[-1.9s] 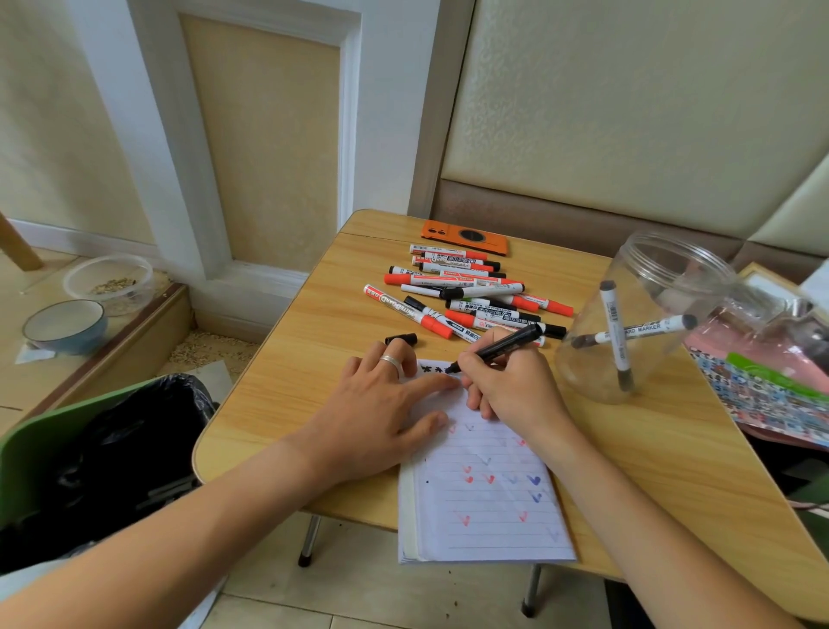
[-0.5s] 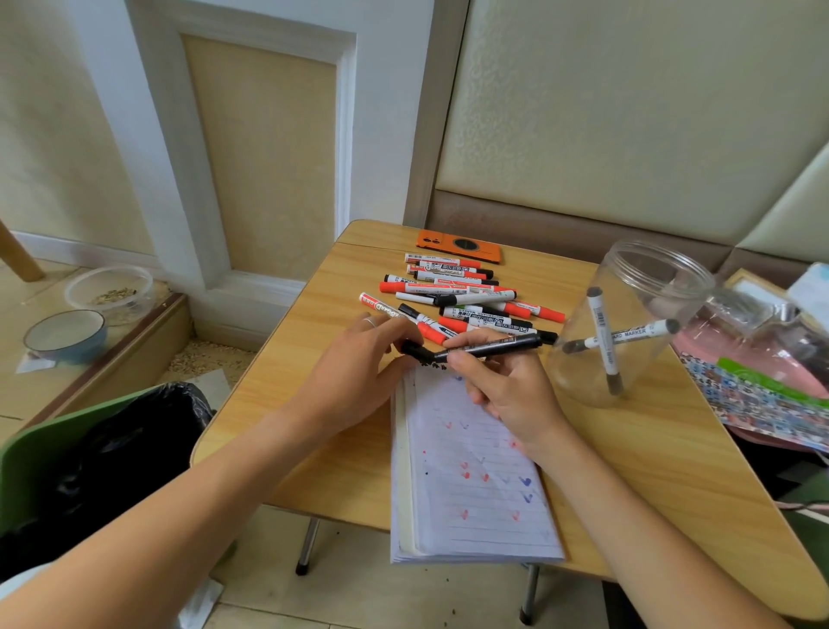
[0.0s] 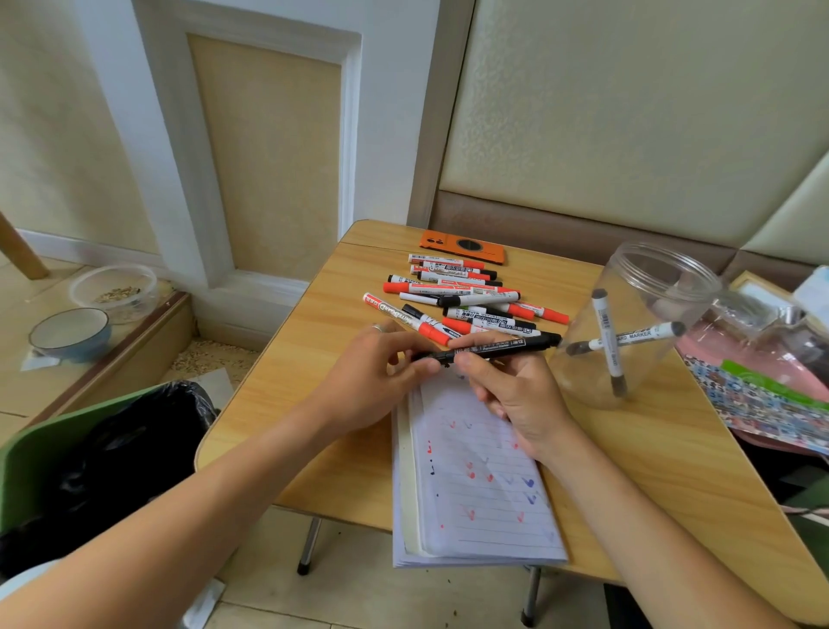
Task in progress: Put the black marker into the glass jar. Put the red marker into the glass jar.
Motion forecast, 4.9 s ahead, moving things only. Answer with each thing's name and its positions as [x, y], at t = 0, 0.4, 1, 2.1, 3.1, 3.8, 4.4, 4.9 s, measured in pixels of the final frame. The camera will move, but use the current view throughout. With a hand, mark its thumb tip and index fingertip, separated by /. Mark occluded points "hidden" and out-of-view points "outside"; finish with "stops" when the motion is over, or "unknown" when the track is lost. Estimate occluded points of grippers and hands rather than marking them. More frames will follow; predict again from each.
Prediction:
all-black marker: [499, 349] [450, 360] [448, 369] [670, 215] [596, 342] stops
black marker cap: [433, 358] [408, 355] [415, 366] [600, 239] [595, 389] stops
red and white marker: [405, 319] [405, 319] [405, 319] [405, 319] [405, 319] [405, 319] [437, 309] [475, 370]
red marker cap: [435, 335] [435, 335] [435, 335] [435, 335] [435, 335] [440, 347] [444, 359] [435, 381]
left hand: [438, 360]/[446, 349] [429, 358]/[430, 350] [450, 371]/[455, 358] [434, 387]/[414, 356] [435, 389]/[405, 356] [431, 388]/[399, 352] [437, 389]/[424, 385] [442, 387]/[422, 394]
right hand: [461, 358]/[455, 349] [483, 338]/[482, 338] [460, 344]/[451, 360] [720, 187]/[725, 180] [613, 242]/[616, 284] [423, 324]/[425, 320] [434, 332]/[439, 327] [501, 342]/[505, 342]

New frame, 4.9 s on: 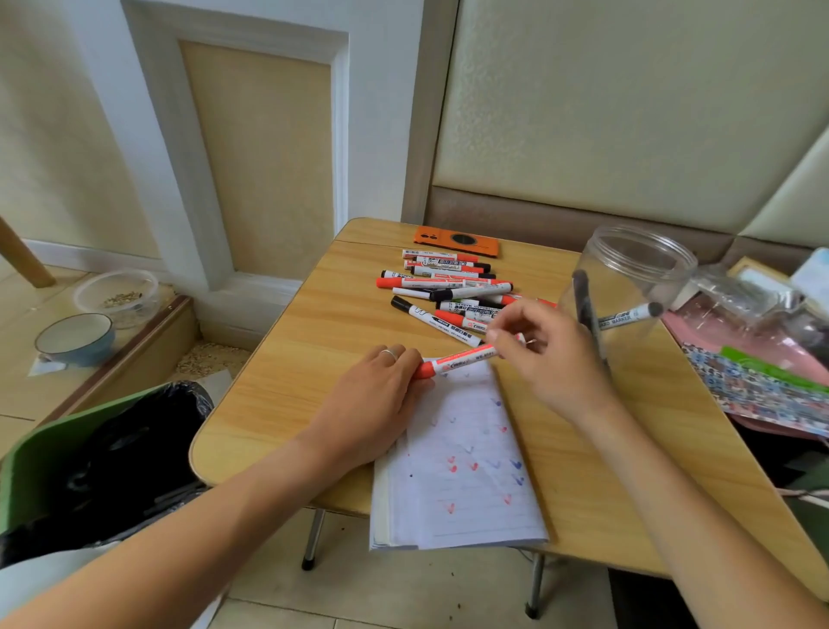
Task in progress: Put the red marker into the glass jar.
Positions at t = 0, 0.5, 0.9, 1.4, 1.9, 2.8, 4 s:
red and white marker: [464, 359] [431, 373] [429, 363] [434, 351] [462, 336] [491, 339] [486, 342]
red marker cap: [425, 371] [414, 371] [400, 356] [384, 339] [399, 343] stops
left hand: [431, 376]/[413, 384] [421, 362]/[412, 385] [400, 339]/[399, 356] [403, 329]/[396, 326] [426, 384]/[412, 337] [428, 384]/[418, 354] [430, 389]/[427, 357]
right hand: [489, 331]/[492, 330] [425, 379]/[432, 377] [419, 366]/[439, 375] [445, 347]/[434, 335] [468, 332]/[450, 304] [448, 347]/[452, 354] [447, 351]/[449, 358]

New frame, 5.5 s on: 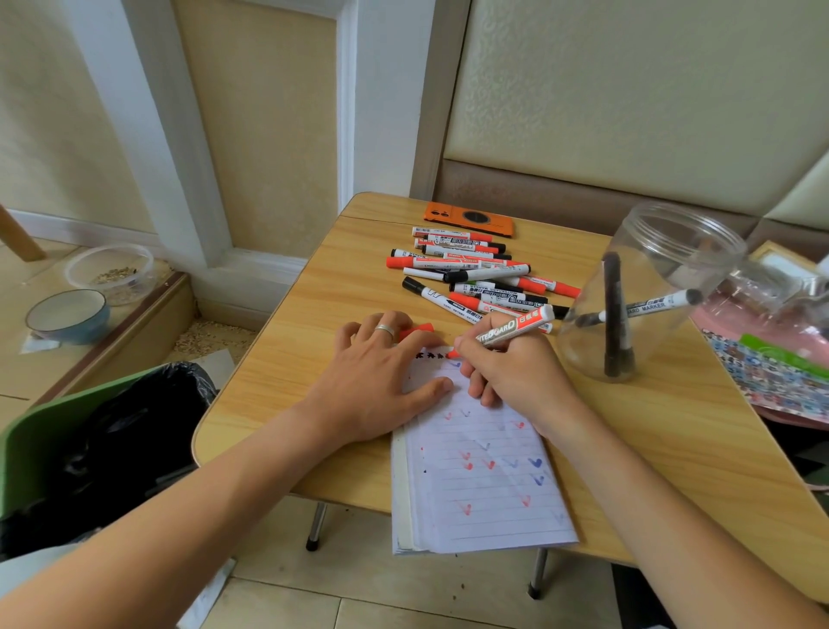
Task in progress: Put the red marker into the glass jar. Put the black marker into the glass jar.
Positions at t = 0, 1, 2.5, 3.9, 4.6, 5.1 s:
red and white marker: [505, 331] [488, 342] [443, 340] [612, 317] stops
red marker cap: [417, 331] [420, 344] [398, 341] [611, 361] stops
black and white marker: [447, 303] [447, 303] [447, 303] [447, 303] [447, 303] [463, 320]
black marker cap: [413, 285] [413, 285] [413, 285] [413, 285] [413, 285] [428, 309]
left hand: [448, 376]/[439, 340] [412, 352]/[417, 333] [429, 344]/[421, 342] [450, 381]/[440, 325] [443, 376]/[431, 319] [444, 380]/[424, 334]
right hand: [462, 338]/[463, 348] [456, 327]/[450, 340] [462, 316]/[464, 342] [638, 199]/[640, 257] [461, 291]/[459, 290] [474, 327]/[479, 319]

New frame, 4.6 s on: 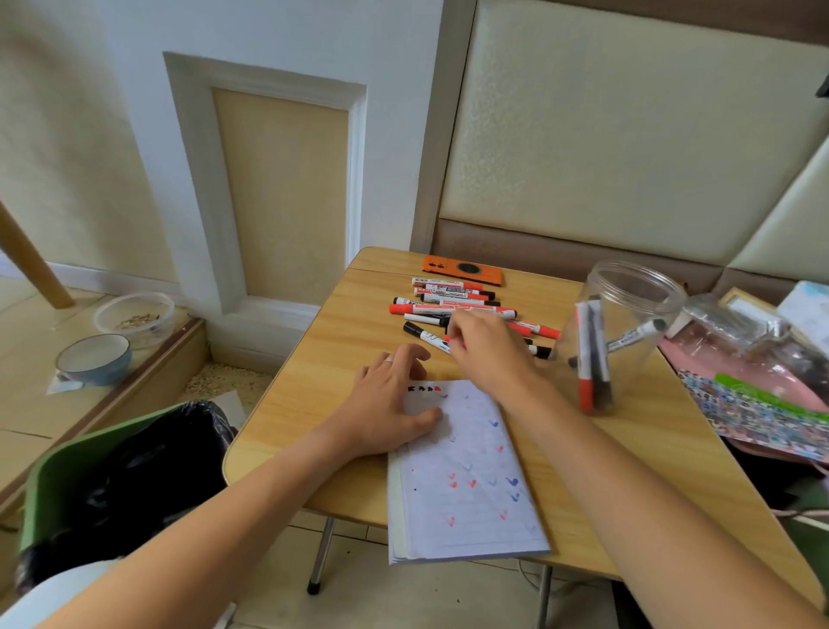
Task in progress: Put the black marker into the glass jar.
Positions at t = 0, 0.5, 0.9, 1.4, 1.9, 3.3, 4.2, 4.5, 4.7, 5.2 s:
black and white marker: [437, 341] [456, 358] [458, 390] [444, 394] [436, 394] [511, 366] [499, 355] [504, 352] [500, 358] [494, 354]
black marker cap: [413, 329] [426, 349] [436, 391] [433, 388] [400, 357] [419, 361] stops
left hand: [440, 408]/[428, 358] [440, 411]/[423, 372] [443, 400]/[435, 387] [423, 381]/[419, 394] [404, 352]/[407, 357] [443, 454]/[441, 388] [464, 469]/[484, 416] stops
right hand: [454, 333]/[453, 333] [466, 364]/[469, 357] [455, 392]/[457, 389] [432, 396]/[439, 396] [426, 395]/[445, 404] [478, 352]/[470, 357] [461, 356]/[467, 363] [460, 352]/[469, 362] [459, 360]/[473, 367] [458, 361]/[470, 366]

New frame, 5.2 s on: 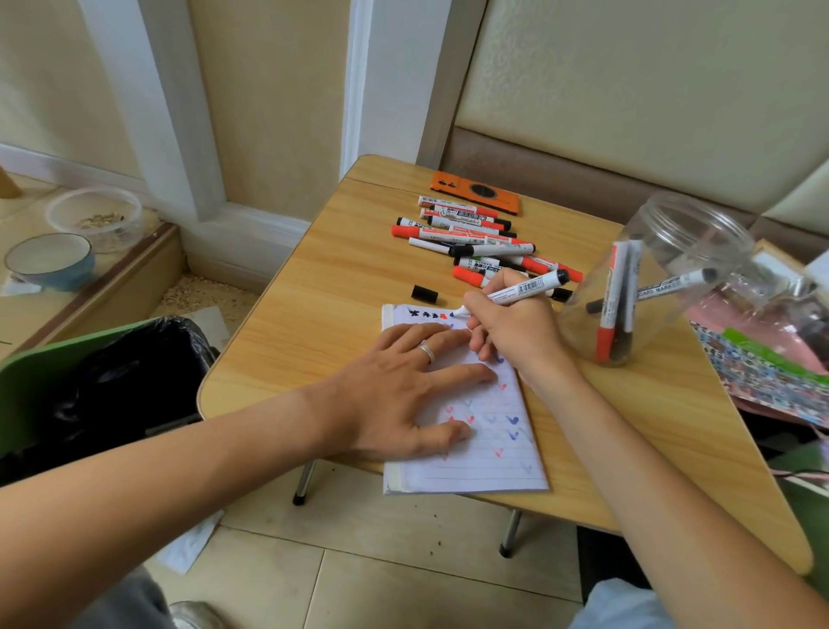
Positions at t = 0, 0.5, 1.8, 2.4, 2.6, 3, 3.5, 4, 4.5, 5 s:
black and white marker: [513, 293] [512, 294] [516, 294] [522, 301] [521, 306] [514, 308] [516, 307] [498, 303] [468, 317] [472, 319]
black marker cap: [425, 294] [425, 294] [425, 294] [425, 294] [426, 293] [428, 291] [433, 291] [428, 299] [407, 319] hidden
left hand: [469, 423]/[493, 363] [471, 423]/[495, 361] [468, 423]/[492, 363] [469, 420]/[440, 368] [442, 338]/[438, 320] [422, 289]/[432, 283] [423, 294]/[434, 284] [427, 304]/[442, 295] [451, 323]/[451, 303] [463, 313]/[454, 311]
right hand: [469, 298]/[483, 304] [468, 298]/[478, 304] [471, 296]/[483, 302] [478, 292]/[479, 301] [479, 296]/[479, 304] [472, 293]/[476, 304] [467, 285]/[472, 301] [462, 275]/[459, 297] [494, 274]/[487, 299] [494, 278]/[481, 314]

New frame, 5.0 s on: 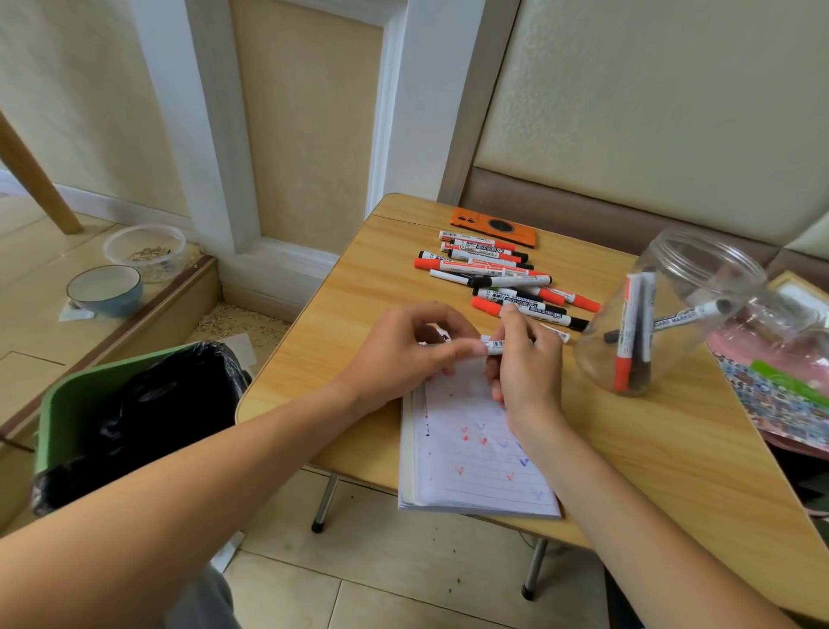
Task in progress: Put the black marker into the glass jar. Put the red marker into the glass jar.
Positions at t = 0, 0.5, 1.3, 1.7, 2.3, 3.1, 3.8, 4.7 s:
black and white marker: [490, 346] [469, 347] [558, 281] [805, 181] [644, 333] stops
black marker cap: hidden hidden [493, 288] [720, 224] [614, 367] stops
red and white marker: [521, 320] [521, 320] [521, 320] [521, 320] [521, 320] [508, 296] [475, 360] [472, 364]
left hand: [481, 340]/[473, 338] [451, 291]/[459, 334] [453, 386]/[444, 316] [469, 386]/[467, 350] [489, 382]/[485, 348] [477, 375]/[449, 319] [465, 351]/[462, 362] [449, 349]/[448, 362]
right hand: [510, 308]/[499, 342] [497, 314]/[489, 345] [593, 258]/[599, 262] outside [662, 230]/[677, 230] [513, 300]/[513, 292] [470, 367]/[482, 362] [458, 364]/[484, 374]

